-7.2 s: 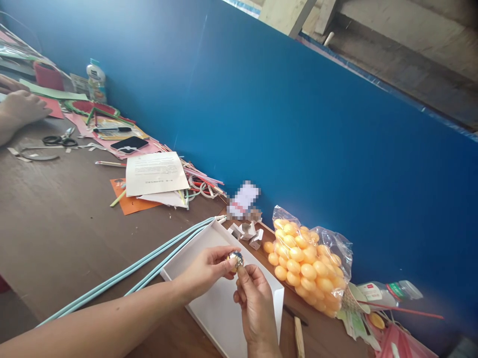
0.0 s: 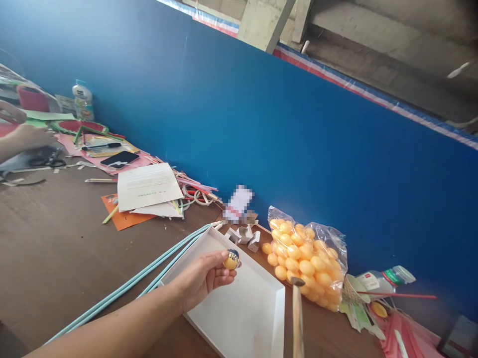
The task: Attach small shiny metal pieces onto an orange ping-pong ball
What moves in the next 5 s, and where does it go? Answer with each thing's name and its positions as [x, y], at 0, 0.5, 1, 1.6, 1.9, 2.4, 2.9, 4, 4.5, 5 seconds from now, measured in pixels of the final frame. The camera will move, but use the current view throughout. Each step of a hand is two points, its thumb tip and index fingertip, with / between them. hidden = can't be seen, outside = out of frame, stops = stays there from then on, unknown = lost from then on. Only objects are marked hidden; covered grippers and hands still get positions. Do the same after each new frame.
small open box of metal tacks: [244, 235] [244, 235] [244, 235] [244, 235] [243, 234] [246, 236] [247, 238] [235, 233] [242, 258] [239, 272]
left hand: [228, 251]/[237, 259] [231, 256]/[235, 261] [235, 257]/[236, 260] [236, 257]/[236, 260] [236, 258]/[237, 261] [236, 258]/[237, 261] [236, 259]/[237, 262] [236, 259]/[238, 262] [232, 253]/[233, 254] [231, 255]/[233, 256]

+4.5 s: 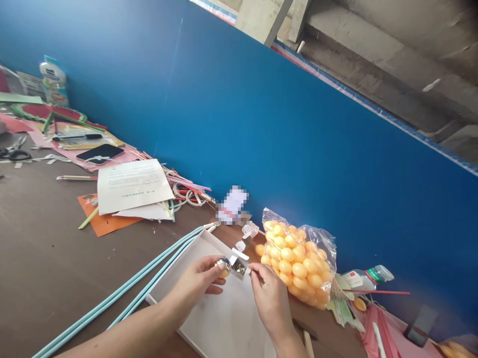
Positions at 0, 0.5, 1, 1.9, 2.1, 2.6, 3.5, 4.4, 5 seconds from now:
orange ping-pong ball with metal studs: [223, 267] [223, 269] [225, 270] [225, 268] [225, 268] [225, 271] [227, 269] [230, 273] [231, 274]
small open box of metal tacks: [239, 266] [240, 286] [236, 284] [243, 287] stops
left hand: [229, 261]/[228, 261] [228, 263]/[228, 262] [229, 264]/[229, 264] [223, 259]/[230, 268] [222, 260]/[230, 268] [223, 262]/[230, 270] [226, 259]/[231, 268] [227, 264]/[236, 273] [228, 264]/[235, 273]
right hand: [257, 271]/[248, 268] [246, 287]/[239, 286] [244, 280]/[241, 286] [243, 281]/[239, 287] [244, 280]/[238, 287] [245, 279]/[239, 285] [241, 281]/[239, 288] [241, 284]/[238, 281] [242, 287]/[241, 288]

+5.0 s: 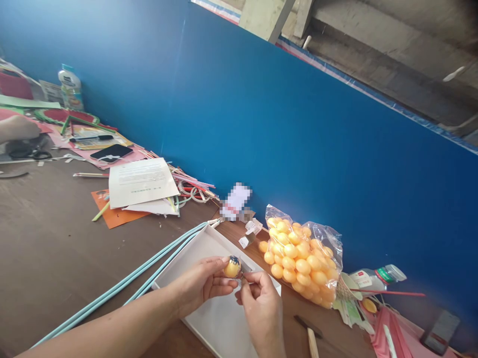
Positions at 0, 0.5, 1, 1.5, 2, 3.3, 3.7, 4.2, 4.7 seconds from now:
orange ping-pong ball with metal studs: [232, 266] [232, 269] [232, 269] [233, 270] [233, 269] [238, 275] stops
left hand: [229, 257]/[237, 266] [230, 261]/[235, 266] [229, 261]/[234, 266] [230, 263]/[237, 268] [232, 261]/[239, 266] [236, 269]/[244, 270] [236, 272]/[244, 269] stops
right hand: [243, 279]/[243, 281] [243, 282]/[241, 275] [243, 279]/[237, 277] [243, 279]/[239, 274] [249, 278]/[248, 271] [248, 287]/[247, 285] [248, 287]/[247, 288] stops

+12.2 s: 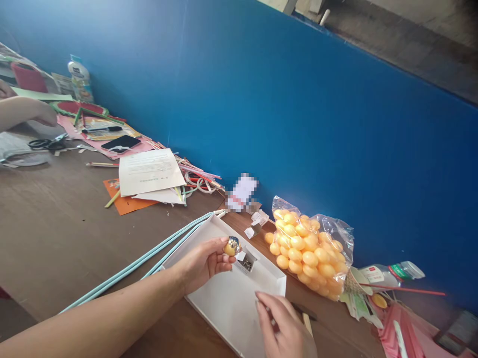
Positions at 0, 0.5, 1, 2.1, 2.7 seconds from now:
right hand: [263, 306]/[257, 295] [240, 271]/[231, 268] [249, 263]/[246, 261] [231, 300]/[223, 299] [231, 289]/[229, 290]

